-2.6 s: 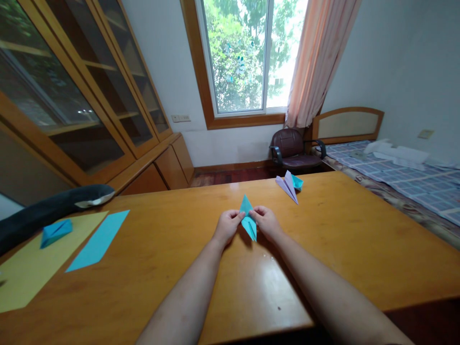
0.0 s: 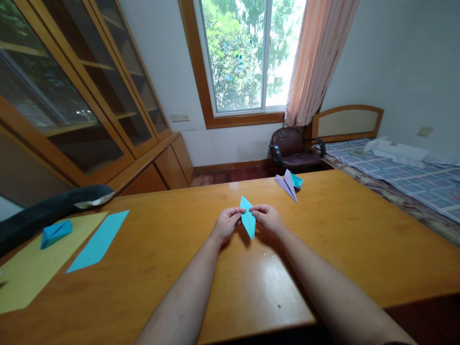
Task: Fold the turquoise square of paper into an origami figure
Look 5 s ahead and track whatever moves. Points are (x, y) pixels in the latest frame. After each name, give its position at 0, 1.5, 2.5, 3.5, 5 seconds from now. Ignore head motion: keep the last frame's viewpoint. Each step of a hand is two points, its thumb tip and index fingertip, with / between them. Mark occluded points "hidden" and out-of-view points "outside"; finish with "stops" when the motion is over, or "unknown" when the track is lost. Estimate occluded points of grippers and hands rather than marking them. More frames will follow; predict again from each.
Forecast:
turquoise folded origami paper: (247, 218) (246, 213) (248, 217) (239, 214) (241, 235)
left hand: (244, 213)/(245, 211) (247, 211)/(247, 208) (248, 211)/(245, 210) (246, 216)/(243, 218) (254, 227)/(251, 227)
right hand: (251, 213)/(250, 211) (248, 210)/(249, 214) (248, 211)/(252, 210) (248, 212)/(250, 219) (248, 214)/(253, 221)

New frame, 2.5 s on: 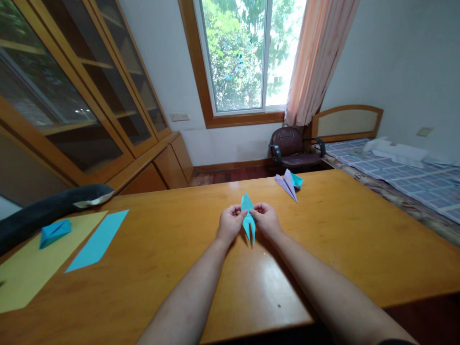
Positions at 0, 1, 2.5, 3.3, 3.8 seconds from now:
turquoise folded origami paper: (248, 217) (240, 213) (241, 234) (238, 238) (238, 240)
left hand: (249, 211)/(245, 209) (246, 216)/(244, 218) (254, 226)/(252, 227) (250, 233)/(244, 232) (250, 234)/(245, 233)
right hand: (249, 210)/(253, 210) (248, 211)/(250, 218) (248, 213)/(253, 220) (251, 222)/(253, 214) (252, 222)/(254, 216)

